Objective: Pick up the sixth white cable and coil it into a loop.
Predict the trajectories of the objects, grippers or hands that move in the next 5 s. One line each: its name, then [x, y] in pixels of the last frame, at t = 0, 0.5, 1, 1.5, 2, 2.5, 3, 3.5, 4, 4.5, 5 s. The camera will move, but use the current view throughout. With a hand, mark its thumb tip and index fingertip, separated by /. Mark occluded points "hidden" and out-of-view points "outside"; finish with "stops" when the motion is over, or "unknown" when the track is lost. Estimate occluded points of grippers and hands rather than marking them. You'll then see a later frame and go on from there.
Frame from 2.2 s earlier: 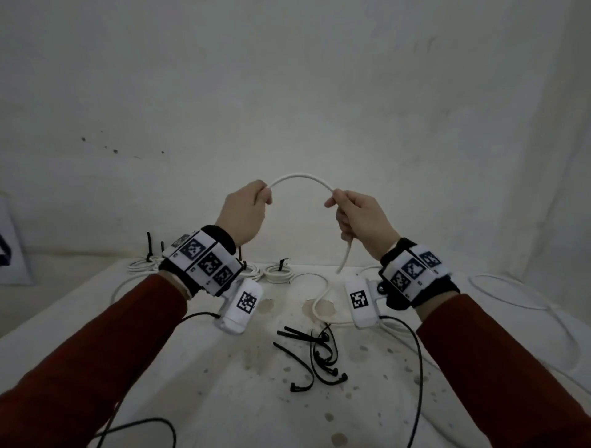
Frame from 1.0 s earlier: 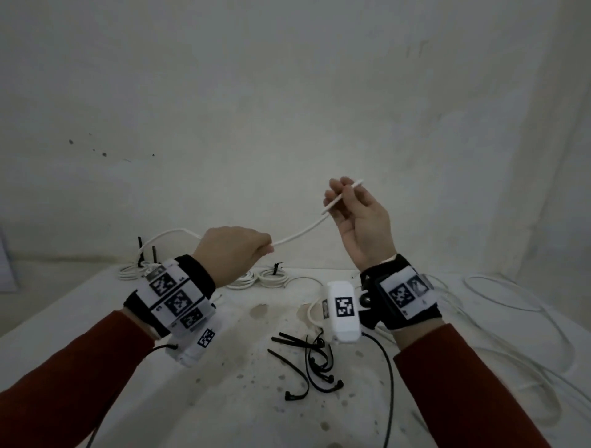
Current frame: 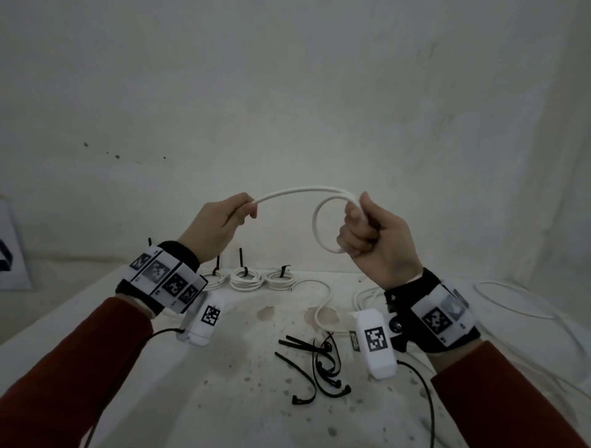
white cable: [309, 190] [313, 235] [316, 222] [316, 236] [337, 228] [362, 227] [333, 246] [321, 244] [352, 216] [333, 229] [314, 255]
left hand: [251, 204]/[254, 219] [291, 243]/[281, 248] [300, 246]/[289, 243] [289, 218]/[292, 217] [299, 213]/[305, 208] [258, 275]/[292, 257] [283, 247]/[282, 248] [283, 217]/[293, 212] [275, 255]/[294, 226] [311, 275]/[296, 274] [316, 268]/[288, 265]
right hand: [361, 195]/[355, 216] [390, 173]/[385, 168] [307, 220]/[305, 227] [335, 242]/[335, 262] [372, 223]/[373, 248] [420, 188]/[413, 190] [325, 247]/[322, 255] [346, 223]/[331, 257] [373, 210]/[354, 212] [332, 208]/[324, 210] [309, 228]/[298, 248]

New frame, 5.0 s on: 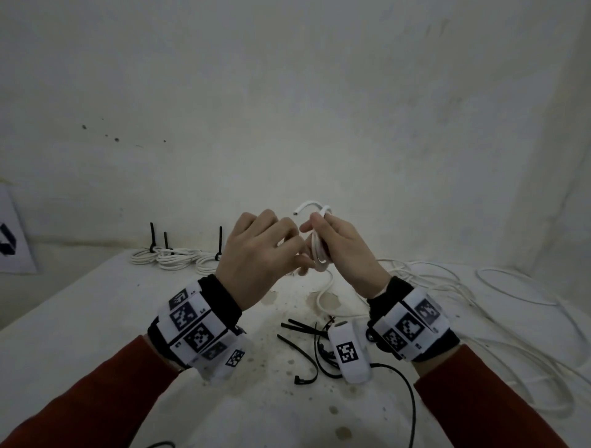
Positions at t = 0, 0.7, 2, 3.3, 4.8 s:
white cable: [318, 238] [317, 250] [317, 233] [313, 257] [319, 263]
left hand: [320, 252]/[292, 248] [293, 224]/[312, 234] [278, 211]/[283, 240] [294, 234]/[304, 219] [297, 232]/[313, 241]
right hand: [313, 212]/[301, 232] [337, 201]/[312, 253] [357, 226]/[356, 216] [322, 244]/[317, 234] [338, 237]/[328, 243]

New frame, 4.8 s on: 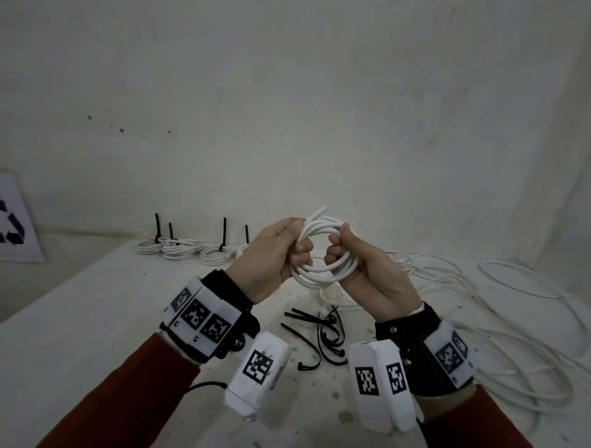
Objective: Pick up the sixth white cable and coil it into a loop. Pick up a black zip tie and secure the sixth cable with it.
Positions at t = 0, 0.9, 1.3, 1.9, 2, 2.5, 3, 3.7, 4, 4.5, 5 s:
white cable: [323, 251] [316, 255] [311, 269] [307, 277] [309, 275] [305, 274] [308, 278] [275, 290] [265, 282] [280, 265] [310, 267]
black zip tie: [312, 346] [312, 346] [312, 346] [312, 346] [312, 346] [312, 346] [312, 346] [312, 346] [287, 347] [298, 291] [303, 217]
left hand: [302, 221]/[317, 230] [299, 224]/[309, 238] [297, 233]/[300, 253] [291, 242]/[293, 249] [296, 240]/[296, 248] [302, 241]/[301, 249] [312, 257]/[309, 258] [270, 266]/[272, 272] [261, 257]/[258, 261] [276, 245]/[274, 244] [309, 245]/[308, 243]
right hand: [343, 226]/[333, 232] [334, 228]/[323, 229] [314, 249]/[313, 236] [312, 252]/[311, 252] [314, 251]/[312, 249] [317, 251]/[312, 232] [320, 253]/[311, 251] [303, 379]/[303, 357] [301, 348]/[302, 343] [311, 278]/[311, 281] [315, 245]/[317, 240]

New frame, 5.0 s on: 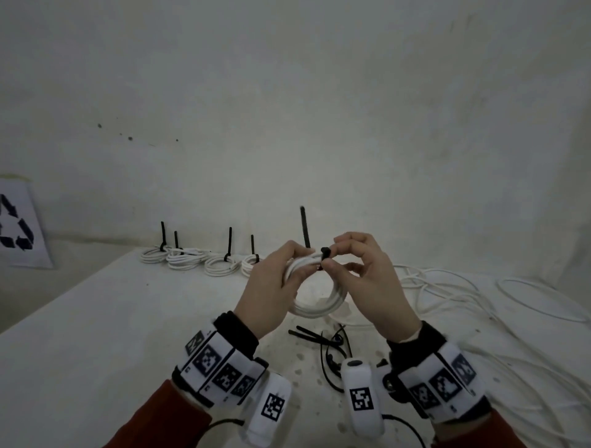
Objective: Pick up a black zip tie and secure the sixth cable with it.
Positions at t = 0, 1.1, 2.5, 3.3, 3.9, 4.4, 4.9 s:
white cable: [316, 286] [327, 302] [323, 301] [317, 301] [313, 295] stops
black zip tie: [308, 242] [332, 253] [326, 248] [327, 251] [321, 248] [328, 256] [329, 259]
left hand: [316, 263]/[315, 261] [328, 279]/[328, 274] [328, 275]/[329, 270] [327, 276]/[328, 271] [323, 273]/[324, 265] [328, 278]/[326, 263] [332, 281]/[331, 262]
right hand: [323, 263]/[325, 258] [345, 253]/[338, 247] [329, 251]/[335, 248] [330, 256]/[348, 267] [339, 260]/[331, 248] [343, 249]/[337, 227] [342, 248]/[346, 215]

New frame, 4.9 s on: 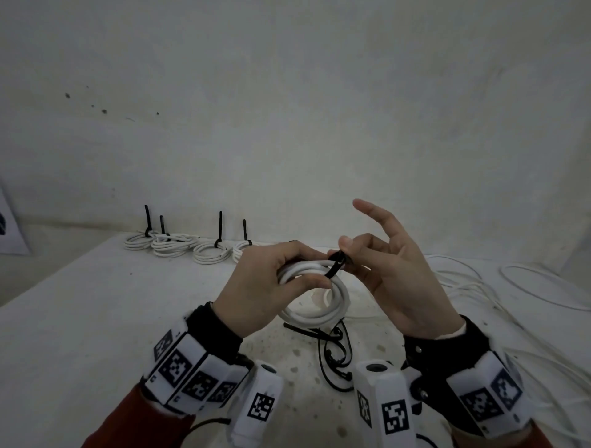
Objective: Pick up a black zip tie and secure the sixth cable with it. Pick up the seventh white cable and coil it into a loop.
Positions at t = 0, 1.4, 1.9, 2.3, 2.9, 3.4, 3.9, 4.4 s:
white cable: [313, 295] [286, 252] [289, 254] [284, 245] [287, 266] [241, 266] [146, 259] [125, 265]
black zip tie: [336, 262] [314, 248] [310, 252] [305, 252] [301, 246] [244, 235] [146, 233] [135, 242]
left hand: [334, 278]/[333, 256] [302, 249]/[308, 223] [305, 257]/[308, 231] [296, 257]/[285, 257] [293, 251]/[286, 259] [237, 251]/[240, 258] [136, 261]/[132, 269] [117, 263]/[102, 267]
right hand: [346, 241]/[350, 200] [319, 264]/[306, 259] [316, 256]/[306, 270] [312, 256]/[306, 270] [325, 246]/[311, 260] [252, 260]/[263, 256] [156, 256]/[158, 256] [138, 267]/[145, 265]

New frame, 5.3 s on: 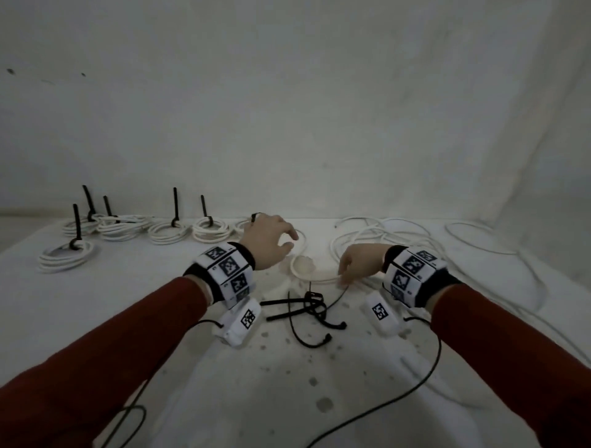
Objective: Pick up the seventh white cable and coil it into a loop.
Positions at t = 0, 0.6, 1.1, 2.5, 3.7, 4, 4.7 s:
white cable: [319, 280] [357, 153] [306, 124] [392, 18] [338, 122] hidden outside
left hand: [292, 241]/[297, 236] [298, 149]/[295, 166] [153, 98]/[160, 123] [246, 158]/[246, 177] [250, 157]/[244, 169] [264, 118]/[267, 127] [230, 163]/[271, 151]
right hand: [338, 282]/[344, 277] [361, 187]/[360, 196] [409, 177]/[424, 209] [482, 58]/[435, 42] [319, 184]/[321, 210] [368, 117]/[350, 186] [486, 26]/[467, 10]

